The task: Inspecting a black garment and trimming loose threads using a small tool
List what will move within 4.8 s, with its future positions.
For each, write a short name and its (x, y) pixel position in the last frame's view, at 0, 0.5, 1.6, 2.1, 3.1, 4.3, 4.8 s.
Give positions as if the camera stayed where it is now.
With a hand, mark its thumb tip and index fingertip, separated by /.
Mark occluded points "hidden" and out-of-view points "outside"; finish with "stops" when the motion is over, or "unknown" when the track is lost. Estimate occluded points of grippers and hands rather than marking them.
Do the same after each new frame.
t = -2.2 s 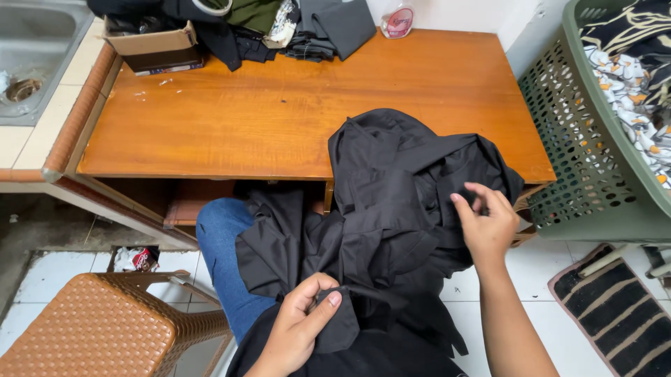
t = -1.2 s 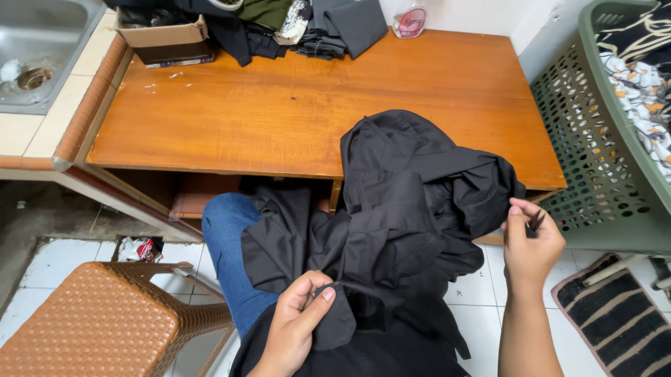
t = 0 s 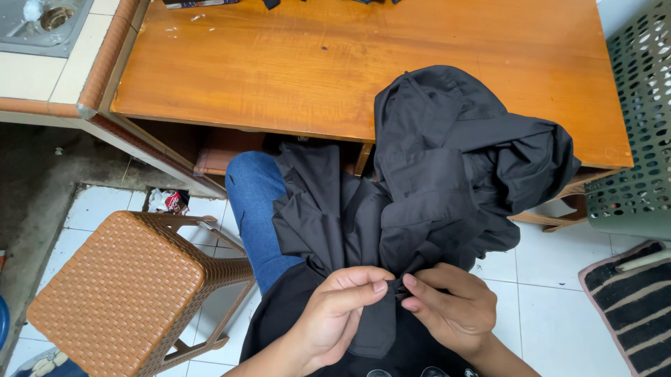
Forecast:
right hand: (407, 299)/(408, 279) (405, 297)/(406, 282) (413, 287)/(407, 276) stops

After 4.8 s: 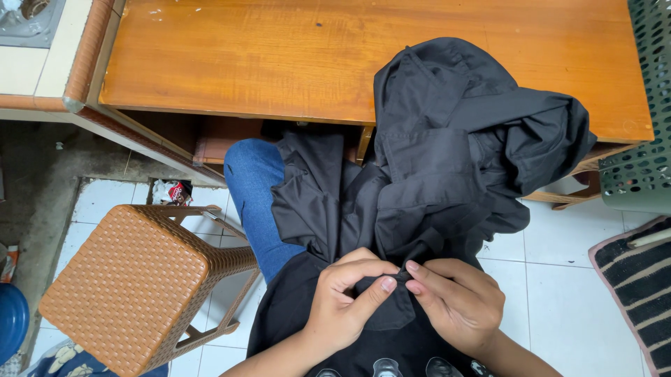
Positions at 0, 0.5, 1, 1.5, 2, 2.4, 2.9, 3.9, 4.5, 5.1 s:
small black thread snips: (409, 278) (412, 280) (408, 276) (407, 275) (405, 273) (456, 290) (428, 293) (434, 298) (425, 297) (424, 281)
left hand: (394, 280)/(401, 273) (391, 273)/(399, 271) (399, 276)/(397, 267) (399, 275)/(396, 266) (397, 274)/(394, 266) (385, 264)/(393, 266) (384, 264)/(395, 270) (389, 271)/(396, 279) (400, 274)/(406, 280) (392, 278)/(394, 271)
right hand: (412, 281)/(413, 266) (409, 285)/(409, 266) (406, 281)/(404, 264) (405, 279)/(403, 269) (403, 277)/(402, 266) (472, 282)/(451, 268) (402, 270)/(394, 257) (404, 283)/(398, 271) (422, 278)/(411, 278) (415, 286)/(411, 258)

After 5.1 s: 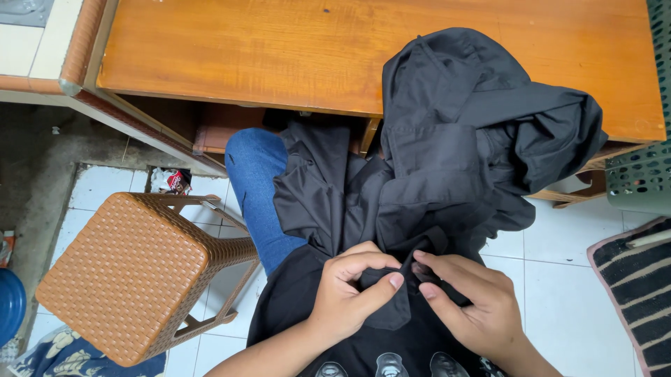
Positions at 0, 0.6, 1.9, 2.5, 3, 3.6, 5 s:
small black thread snips: (432, 280) (426, 277) (431, 275) (445, 279) (465, 273) (453, 285) (443, 282)
left hand: (400, 275)/(402, 269) (402, 278)/(403, 271) (401, 274)/(404, 270) (405, 276)/(408, 271) (414, 285)/(415, 279) (408, 279)/(410, 273) (390, 254)/(394, 266)
right hand: (423, 284)/(419, 256) (418, 282)/(419, 256) (417, 277)/(417, 252) (417, 269)/(418, 268) (446, 276)/(444, 287) (420, 273)/(419, 272) (433, 285)/(435, 264)

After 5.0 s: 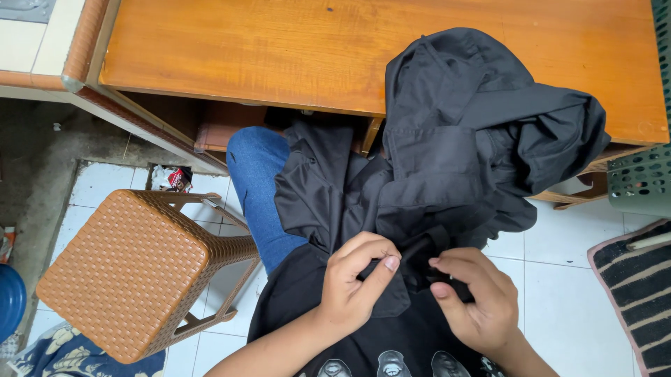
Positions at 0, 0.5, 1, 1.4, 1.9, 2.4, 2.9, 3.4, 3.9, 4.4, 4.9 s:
small black thread snips: (446, 282) (412, 273) (410, 273) (411, 274) (413, 276) (411, 277) (410, 276) (467, 281) (455, 272) (421, 278) (441, 278)
left hand: (393, 254)/(397, 265) (392, 260)/(395, 266) (396, 268)/(398, 274) (402, 275)/(403, 282) (386, 268)/(391, 267) (394, 278)/(398, 279) (394, 285)/(404, 297) (375, 264)/(336, 234) (387, 301)/(407, 244) (378, 287)/(406, 244) (378, 283)/(400, 241)
right hand: (436, 285)/(437, 264) (412, 278)/(418, 266) (410, 279)/(417, 267) (411, 279)/(417, 269) (414, 282)/(418, 269) (410, 283)/(414, 270) (411, 281)/(418, 268) (477, 273)/(456, 250) (418, 264)/(428, 251) (398, 264)/(405, 257) (414, 271)/(414, 276)

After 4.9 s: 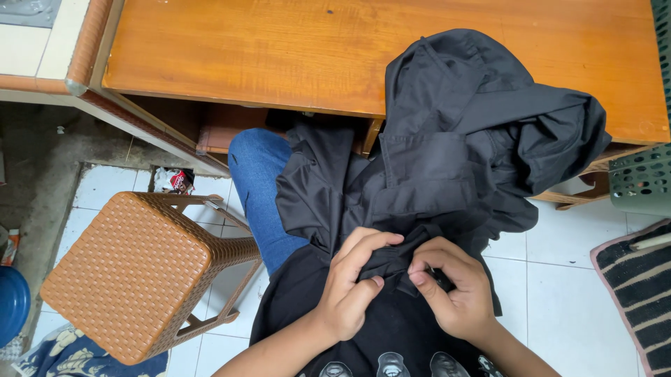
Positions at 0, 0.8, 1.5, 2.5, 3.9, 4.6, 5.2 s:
small black thread snips: (440, 278) (433, 264) (399, 259) (396, 260) (395, 261) (395, 263) (420, 267)
left hand: (377, 283)/(399, 240) (389, 249)/(394, 253) (384, 245)/(392, 252) (384, 249)/(390, 254) (383, 250)/(390, 249) (384, 252)/(387, 262) (373, 237)/(376, 237)
right hand: (414, 270)/(413, 275) (436, 269)/(411, 246) (395, 265)/(401, 253) (392, 266)/(399, 255) (394, 268)/(399, 255) (393, 269)/(399, 258) (396, 258)/(398, 249)

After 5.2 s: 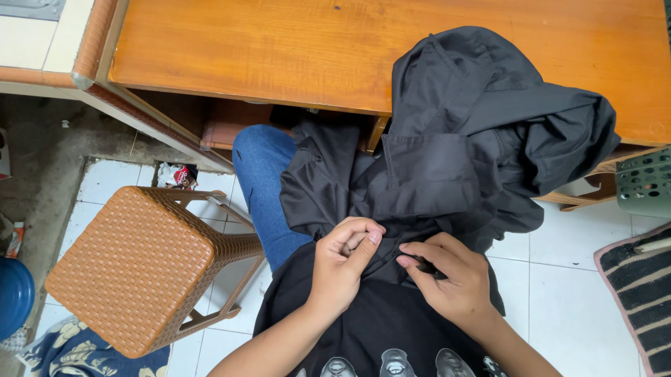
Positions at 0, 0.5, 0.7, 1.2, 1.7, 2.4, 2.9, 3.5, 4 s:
small black thread snips: (426, 265) (439, 262) (440, 263) (440, 260) (443, 257) (413, 255) (410, 253) (410, 252) (446, 255)
left hand: (378, 234)/(381, 234) (382, 240)/(385, 240) (387, 255)/(392, 253) (384, 251)/(389, 251) (395, 247)/(399, 248) (390, 242)/(392, 248) (390, 243)/(393, 249) (389, 243)/(393, 249) (408, 256)/(398, 242)
right hand: (401, 256)/(404, 247) (416, 250)/(413, 253) (420, 252)/(415, 255) (411, 252)/(411, 246) (411, 252)/(415, 246) (407, 257)/(417, 252) (403, 258)/(415, 254) (405, 254)/(415, 256) (408, 253)/(426, 226)

